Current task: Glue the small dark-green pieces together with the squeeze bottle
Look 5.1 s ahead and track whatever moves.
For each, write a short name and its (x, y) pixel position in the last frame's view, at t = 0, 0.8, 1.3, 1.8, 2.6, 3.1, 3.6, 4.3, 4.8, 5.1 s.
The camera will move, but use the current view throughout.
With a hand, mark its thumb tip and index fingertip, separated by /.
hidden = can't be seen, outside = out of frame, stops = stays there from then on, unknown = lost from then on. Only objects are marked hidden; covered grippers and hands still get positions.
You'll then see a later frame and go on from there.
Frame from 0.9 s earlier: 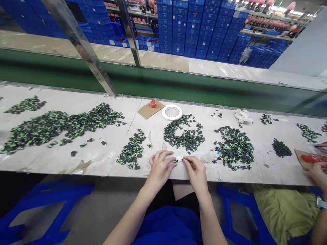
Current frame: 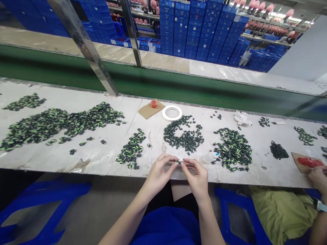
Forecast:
clear squeeze bottle with blue tip: (211, 158) (211, 158) (211, 158) (211, 158) (210, 158) (201, 161) (194, 161) stops
small dark piece with lime-green stripe: (179, 162) (183, 166) (187, 167) (190, 171) hidden hidden hidden hidden hidden hidden
small dark piece with lime-green stripe: hidden hidden hidden hidden (156, 149) (173, 157) (173, 159) stops
left hand: (176, 163)/(179, 161) (183, 168)/(187, 167) (183, 166)/(188, 167) (187, 171)/(193, 169) (154, 148)/(157, 150) (170, 156)/(174, 154) (170, 160)/(172, 156) stops
right hand: (182, 164)/(181, 162) (186, 169)/(187, 165) (189, 169)/(188, 159) (192, 174)/(192, 166) (206, 160)/(212, 156) (196, 161)/(196, 157) (191, 159)/(192, 159) (189, 157)/(190, 159) stops

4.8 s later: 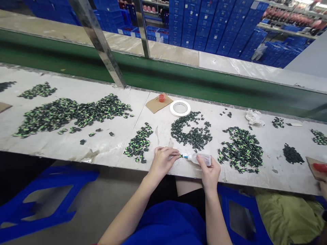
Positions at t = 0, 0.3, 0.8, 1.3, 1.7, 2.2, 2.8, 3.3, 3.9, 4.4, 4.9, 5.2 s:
clear squeeze bottle with blue tip: (200, 159) (200, 160) (207, 158) (192, 154) stops
small dark piece with lime-green stripe: (181, 156) (181, 156) (179, 157) (178, 158) (180, 159) (191, 165) (192, 165) (193, 167) (189, 171) (191, 170) (193, 181) hidden
tiny dark-green piece: hidden hidden hidden hidden (196, 150) (194, 165) (193, 166) (194, 167) (190, 171) (192, 170) (194, 181) hidden
left hand: (179, 156)/(179, 154) (179, 157)/(179, 155) (176, 158)/(180, 156) (176, 157)/(179, 158) (177, 159)/(179, 159) (188, 167)/(193, 163) (190, 167)/(194, 164) (190, 169)/(194, 167) (187, 171)/(191, 167) (187, 168)/(193, 170) (192, 179)/(196, 178) (153, 146)/(155, 143)
right hand: (198, 155)/(197, 159) (198, 155)/(197, 160) (205, 158)/(211, 160) (196, 155)/(200, 144) (196, 151)/(194, 152) (197, 166)/(194, 166) (195, 169)/(193, 169) (195, 170)/(195, 166) (191, 173)/(195, 168) (192, 173)/(194, 162) (195, 181)/(196, 175) (228, 157)/(234, 153)

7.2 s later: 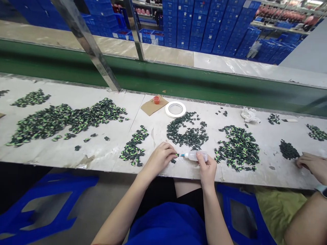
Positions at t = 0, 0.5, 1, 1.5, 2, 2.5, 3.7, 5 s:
clear squeeze bottle with blue tip: (196, 156) (196, 156) (195, 156) (210, 153) (205, 157) (194, 155) stops
small dark piece with lime-green stripe: (177, 155) (178, 155) (177, 155) (177, 156) (177, 156) (177, 156) (173, 155) (185, 163)
tiny dark-green piece: hidden hidden hidden hidden (180, 146) (180, 152) (179, 159) (187, 163)
left hand: (176, 154)/(177, 156) (176, 155)/(177, 157) (176, 155)/(177, 157) (177, 150)/(178, 152) (177, 145)/(180, 148) (176, 150)/(179, 152) (169, 155)/(170, 155) (183, 165)/(185, 164)
right hand: (198, 153)/(195, 159) (197, 152)/(195, 160) (197, 152)/(198, 164) (205, 156)/(216, 155) (199, 161)/(205, 159) (185, 158)/(185, 153) (181, 160)/(180, 162) (187, 165)/(186, 164)

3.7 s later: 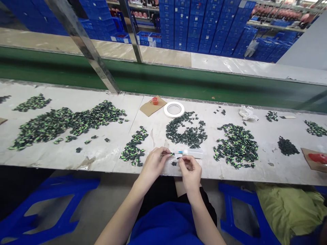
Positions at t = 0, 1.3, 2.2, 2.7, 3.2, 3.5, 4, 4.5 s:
clear squeeze bottle with blue tip: (192, 154) (192, 154) (192, 154) (192, 154) (192, 154) (192, 154) (192, 154) (205, 152)
small dark piece with lime-green stripe: (172, 154) (184, 161) (183, 162) (184, 166) (182, 167) (184, 172) hidden hidden
tiny dark-green piece: (178, 158) (186, 161) (184, 162) (184, 166) (183, 167) (185, 172) hidden hidden
left hand: (169, 154)/(170, 154) (182, 163)/(184, 162) (181, 164)/(186, 162) (179, 164)/(186, 164) (179, 166)/(184, 164) (181, 172)/(188, 165) (173, 164)/(174, 161) (172, 160)/(176, 160)
right hand: (180, 159)/(179, 160) (186, 163)/(185, 162) (185, 165)/(187, 153) (184, 166)/(186, 157) (181, 169)/(185, 160) (183, 175)/(185, 167) (193, 158)/(200, 144) (202, 157)/(209, 152)

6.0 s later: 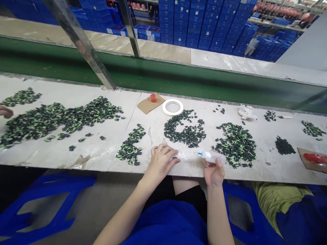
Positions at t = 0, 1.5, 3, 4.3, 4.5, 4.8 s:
clear squeeze bottle with blue tip: (213, 157) (195, 155) (194, 156) (188, 154) stops
small dark piece with lime-green stripe: hidden (177, 155) (177, 155) (168, 158) (173, 160) (181, 160)
left hand: (177, 157)/(178, 155) (174, 157)/(174, 156) (174, 156)/(175, 156) (164, 158)/(167, 158) (170, 160)/(172, 161) (178, 161)/(182, 159)
right hand: (216, 156)/(211, 152) (195, 150)/(196, 158) (194, 152)/(196, 160) (203, 148)/(201, 148) (198, 145)/(197, 147) (204, 150)/(202, 151)

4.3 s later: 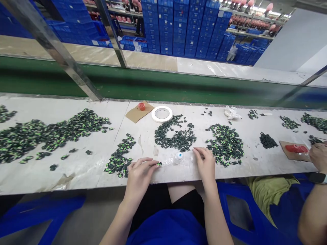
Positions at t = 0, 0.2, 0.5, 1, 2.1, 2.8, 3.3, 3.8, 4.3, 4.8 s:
clear squeeze bottle with blue tip: (178, 159) (178, 159) (178, 159) (178, 159) (178, 159) (178, 159) (178, 159) (178, 159) (187, 156) (184, 159)
small dark piece with lime-green stripe: (160, 164) (165, 166) (172, 165) (177, 168) (178, 172) (178, 171) (177, 170) hidden hidden hidden
tiny dark-green piece: hidden (188, 149) (193, 151) (179, 167) (179, 171) (179, 171) (179, 171) hidden hidden hidden
small dark piece with lime-green stripe: hidden hidden hidden (152, 164) (152, 164) (152, 164) (152, 164) (152, 164) (165, 161) (166, 162)
left hand: (156, 165)/(158, 165) (162, 167)/(164, 167) (169, 166)/(173, 164) (174, 169)/(179, 166) (177, 174)/(180, 173) (175, 174)/(179, 171) (176, 173)/(180, 167) (153, 165)/(155, 164) (164, 162)/(167, 160) (164, 163)/(165, 160)
right hand: (194, 150)/(192, 150) (189, 148)/(188, 150) (195, 152)/(193, 153) (181, 170)/(177, 168) (179, 173)/(183, 169) (182, 173)/(177, 173) (184, 172)/(180, 172) (178, 166)/(184, 152) (184, 162)/(187, 158) (185, 156)/(186, 161)

